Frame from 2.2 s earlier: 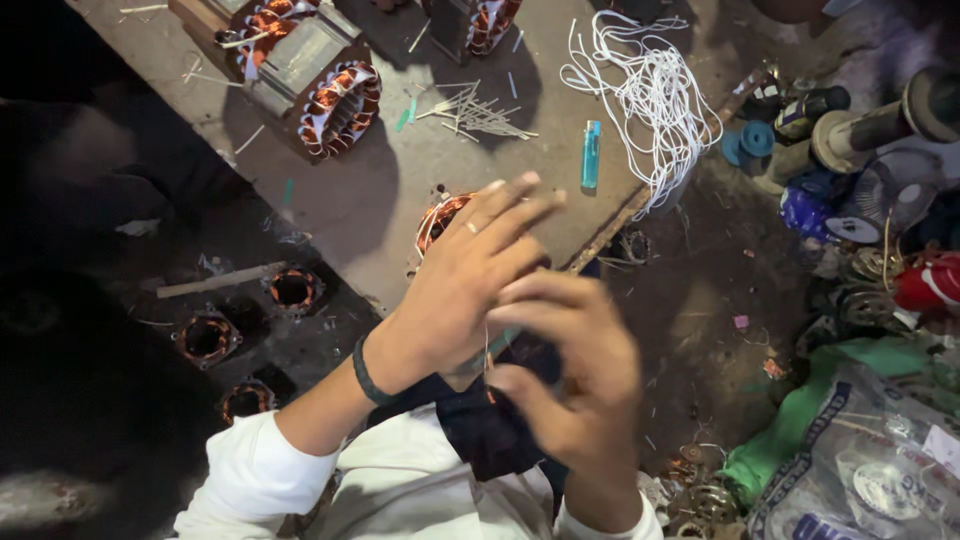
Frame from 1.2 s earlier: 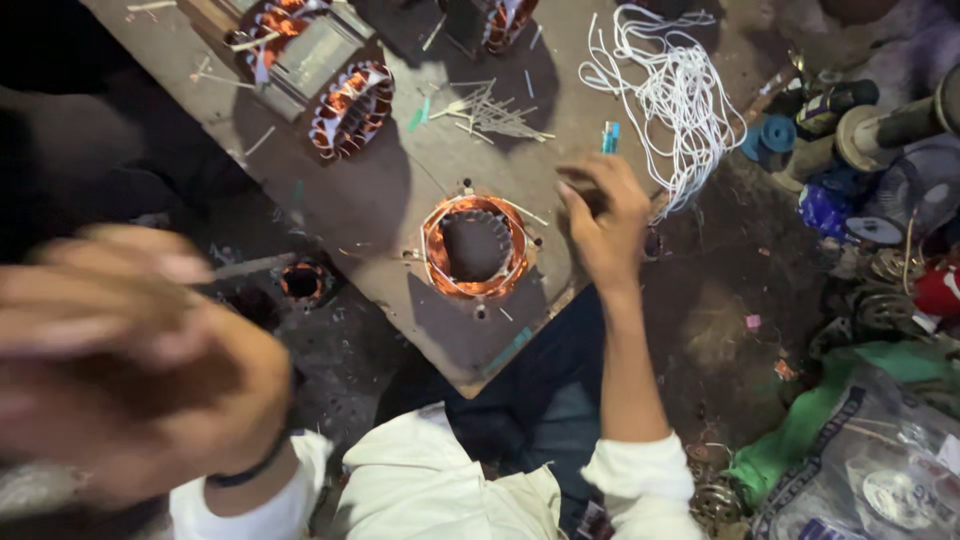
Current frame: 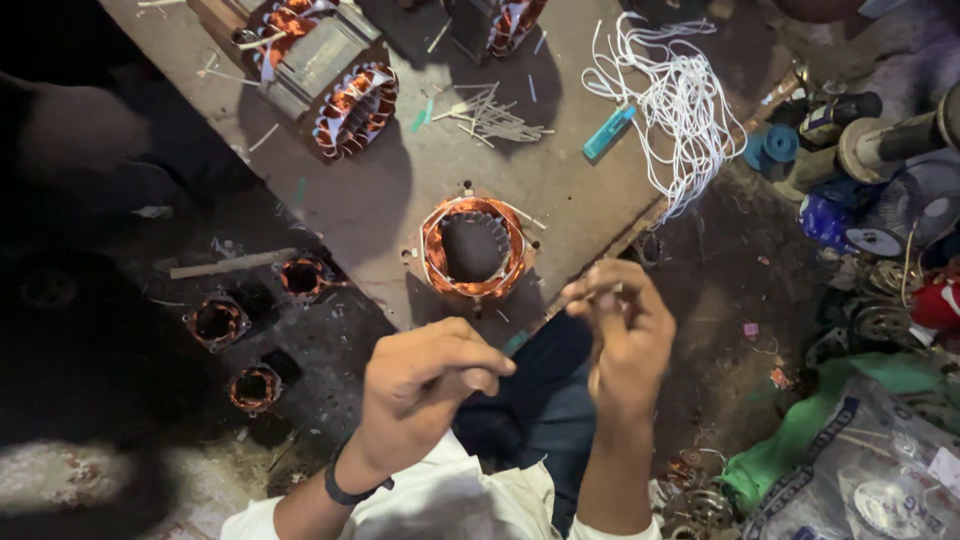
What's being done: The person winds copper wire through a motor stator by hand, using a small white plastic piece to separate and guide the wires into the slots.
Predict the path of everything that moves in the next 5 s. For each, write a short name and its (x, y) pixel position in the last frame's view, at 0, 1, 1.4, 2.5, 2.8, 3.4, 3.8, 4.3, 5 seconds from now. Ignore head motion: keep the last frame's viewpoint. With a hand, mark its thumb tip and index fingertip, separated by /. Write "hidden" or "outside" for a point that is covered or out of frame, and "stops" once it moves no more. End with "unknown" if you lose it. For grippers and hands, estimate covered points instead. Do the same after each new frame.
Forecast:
small white plastic sleeve: (603, 291) (584, 384) (586, 378) (557, 374) (534, 379) (466, 329) (466, 329) (466, 329) hidden
left hand: (485, 366)/(499, 363) (511, 391)/(523, 369) (513, 385)/(519, 368) (503, 369)/(488, 346) (524, 389)/(511, 343) (455, 521)/(452, 508) (470, 390)/(468, 376) (490, 376)/(510, 351) (519, 369)/(551, 336)
right hand: (604, 286)/(598, 279) (584, 383)/(575, 369) (585, 383)/(580, 367) (558, 368)/(555, 364) (529, 362)/(524, 361) (495, 320)/(499, 303) (531, 287)/(548, 277) (700, 355)/(699, 353) (581, 328)/(575, 318)

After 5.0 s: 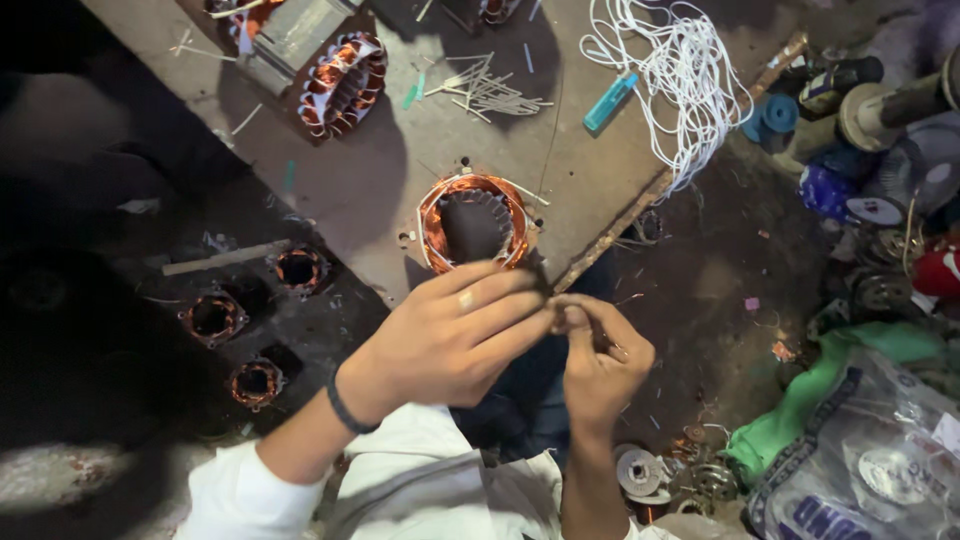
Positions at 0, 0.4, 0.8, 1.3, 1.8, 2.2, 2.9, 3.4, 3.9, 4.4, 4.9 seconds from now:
left hand: (512, 346)/(543, 310) (506, 309)/(529, 286) (514, 312)/(529, 297) (496, 325)/(514, 302) (508, 318)/(515, 296) (494, 321)/(514, 294) (513, 315)/(520, 297) (512, 307)/(522, 291) (503, 324)/(512, 290) (507, 310)/(507, 295) (505, 318)/(506, 300)
right hand: (576, 302)/(569, 292) (569, 306)/(559, 305) (566, 313)/(558, 304) (529, 323)/(539, 317) (552, 306)/(557, 305) (527, 318)/(534, 316) (556, 303)/(563, 293) (516, 325)/(520, 309) (642, 314)/(657, 299) (538, 307)/(543, 298) (538, 308)/(540, 302)

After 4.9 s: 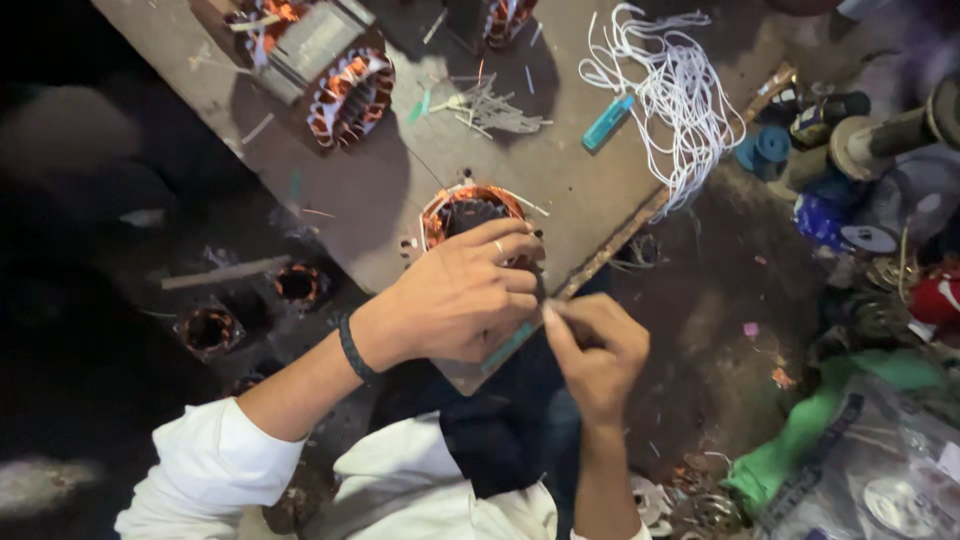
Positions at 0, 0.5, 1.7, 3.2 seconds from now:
small white plastic sleeve: hidden hidden (454, 316) (483, 295)
left hand: (506, 335)/(507, 317) (497, 343)/(524, 309) (424, 320)/(435, 294) (464, 308)/(476, 291)
right hand: (538, 326)/(540, 319) (516, 365)/(518, 352) (470, 330)/(467, 329) (501, 298)/(535, 284)

